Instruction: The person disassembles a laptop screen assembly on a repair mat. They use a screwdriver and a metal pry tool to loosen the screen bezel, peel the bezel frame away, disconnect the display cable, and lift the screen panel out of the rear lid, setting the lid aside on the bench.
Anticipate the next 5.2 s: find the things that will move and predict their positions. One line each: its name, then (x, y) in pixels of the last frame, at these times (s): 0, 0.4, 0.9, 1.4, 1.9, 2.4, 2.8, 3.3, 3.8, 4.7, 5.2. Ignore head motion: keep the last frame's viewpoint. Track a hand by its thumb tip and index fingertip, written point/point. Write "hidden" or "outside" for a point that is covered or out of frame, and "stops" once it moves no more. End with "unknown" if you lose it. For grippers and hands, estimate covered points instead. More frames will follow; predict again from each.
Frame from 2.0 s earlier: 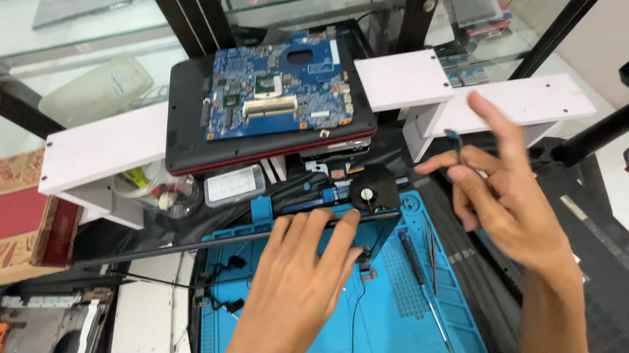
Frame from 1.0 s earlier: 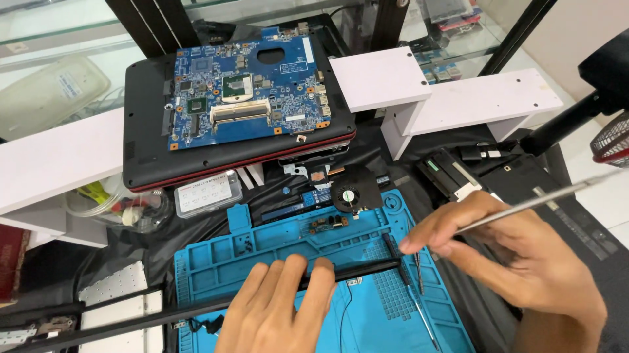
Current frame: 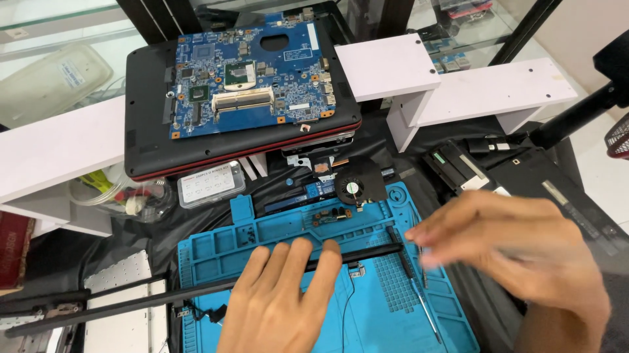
metal pry tool: (526, 260) (496, 207) (526, 282) (475, 339) (494, 182) (441, 338) (438, 315) (402, 238) (379, 251) (278, 190) outside
laptop screen assembly: (211, 288) (208, 292) (204, 286) (196, 281) (205, 301) (188, 318) (213, 308) (220, 312) (218, 313) (210, 309) (225, 313)
left hand: (307, 276)/(320, 247) (319, 286)/(325, 255) (312, 278)/(326, 245) (312, 275)/(326, 239) (304, 298)/(314, 262) (241, 322)/(201, 303) (253, 311)/(208, 314) (254, 315)/(211, 313) (223, 328)/(200, 310) outside/(91, 338) outside/(96, 327)
right hand: (447, 253)/(428, 255) (440, 236)/(431, 230) (407, 244)/(405, 243) (406, 267)/(385, 250) (409, 248)/(400, 236) (336, 315)/(326, 306) (339, 297)/(335, 284) (345, 276)/(344, 266) (314, 277)/(311, 265) (247, 264)/(247, 249) (244, 316)/(231, 324)

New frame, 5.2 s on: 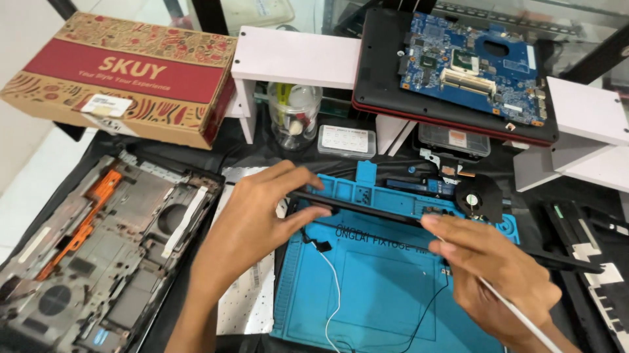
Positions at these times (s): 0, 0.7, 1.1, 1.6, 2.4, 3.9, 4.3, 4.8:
metal pry tool: (503, 300) outside outside outside (418, 318) outside outside outside
laptop screen assembly: (432, 227) (434, 290) (435, 292) (437, 298) (434, 304) (427, 228) (466, 227) (474, 218)
left hand: (326, 220)/(318, 194) (340, 265)/(326, 250) (340, 269)/(324, 254) (341, 266)/(323, 252) (325, 263)/(258, 256) (518, 298)/(563, 275) (539, 270)/(609, 246) (552, 262)/(603, 245)
right hand: (436, 239)/(441, 237) (392, 292)/(394, 286) (395, 300)/(394, 295) (362, 309)/(374, 331) (308, 285)/(303, 272) outside (627, 267)/outside (618, 267)/outside

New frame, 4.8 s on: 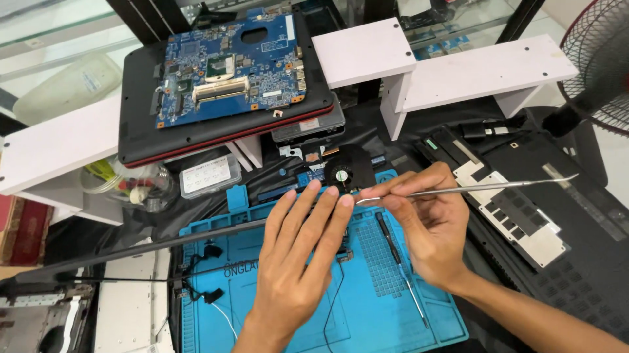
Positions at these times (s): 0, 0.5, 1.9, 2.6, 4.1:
metal pry tool: (470, 188) (462, 177) (464, 197) (416, 185) (397, 200)
laptop screen assembly: (206, 237) (210, 232) (198, 230) (200, 232) (203, 223)
left hand: (328, 227)/(346, 196) (329, 221)/(345, 196) (340, 223)/(348, 196) (338, 224)/(346, 194) (344, 217)/(345, 189)
right hand: (391, 199)/(401, 190) (386, 195)/(395, 188) (386, 204)/(396, 200) (381, 204)/(386, 198) (369, 227)/(361, 218)

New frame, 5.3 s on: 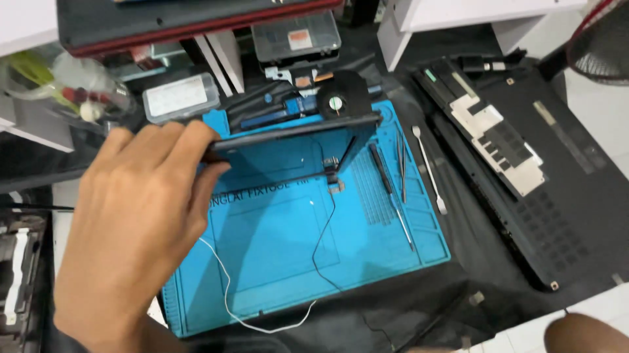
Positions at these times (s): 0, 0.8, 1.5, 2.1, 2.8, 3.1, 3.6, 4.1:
laptop screen assembly: (265, 157) (235, 154) (261, 214) (271, 205) (269, 213) stops
black screen bezel frame: (265, 157) (235, 154) (261, 214) (271, 205) (269, 213) stops
left hand: (222, 172)/(204, 148) (103, 183)/(42, 151) (194, 175)/(156, 157) (217, 168)/(189, 156) (360, 262)/(348, 230) (366, 260)/(356, 228) (354, 260)/(351, 237) (355, 262)/(352, 235)
right hand: (421, 352)/outside (341, 166)/(360, 153) (362, 201)/(377, 187) (361, 193)/(379, 188) (361, 193)/(381, 191) stops

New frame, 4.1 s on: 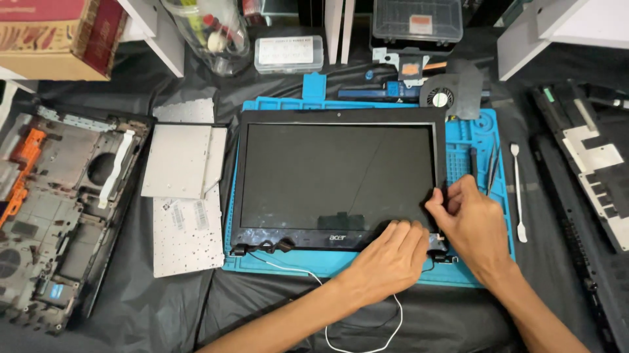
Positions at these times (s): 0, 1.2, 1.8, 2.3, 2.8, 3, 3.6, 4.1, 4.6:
metal pry tool: (518, 192) (518, 192) (518, 192) (529, 177) (500, 196) (469, 216) (402, 164) (393, 219) (371, 217)
laptop screen assembly: (339, 179) (326, 187) (317, 178) (332, 168) (341, 174) (320, 169) (311, 163) (314, 164) (295, 159)
black screen bezel frame: (339, 179) (326, 187) (319, 171) (334, 161) (342, 170) (320, 166) (311, 161) (314, 160) (295, 156)
left hand: (412, 255)/(418, 228) (339, 244)/(363, 208) (372, 209)/(369, 174) (339, 196)/(353, 155) (250, 187)/(258, 169) (240, 187)/(252, 165) (248, 190)/(250, 169) (243, 181)/(248, 171) (236, 191)/(228, 149)
right hand: (432, 193)/(453, 199) (450, 197)/(456, 194) (520, 215)/(534, 201) (536, 212)/(547, 200) unknown

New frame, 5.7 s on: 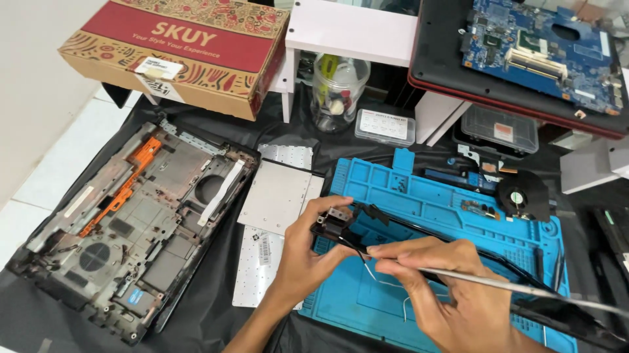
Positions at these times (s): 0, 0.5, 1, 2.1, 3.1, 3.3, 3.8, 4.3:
metal pry tool: (496, 283) (413, 322) (442, 250) outside (585, 279) (575, 276) stops
laptop screen assembly: (457, 260) (456, 266) (463, 277) (440, 289) (437, 287) (425, 288) (423, 291) (428, 263)
black screen bezel frame: (457, 255) (456, 261) (464, 272) (439, 289) (435, 286) (423, 287) (421, 291) (426, 262)
left hand: (361, 248)/(347, 200) (351, 247)/(345, 200) (360, 246)/(342, 199) (337, 274)/(318, 229) (329, 283)/(315, 239) (326, 294)/(313, 250) (282, 311)/(292, 272) (346, 258)/(328, 245)
right hand: (392, 267)/(411, 253) (371, 289)/(379, 280) (336, 253)/(350, 239) outside (585, 306)/(593, 292) (545, 308)/(543, 313) (522, 320)/(522, 295) (511, 290)/(523, 263)

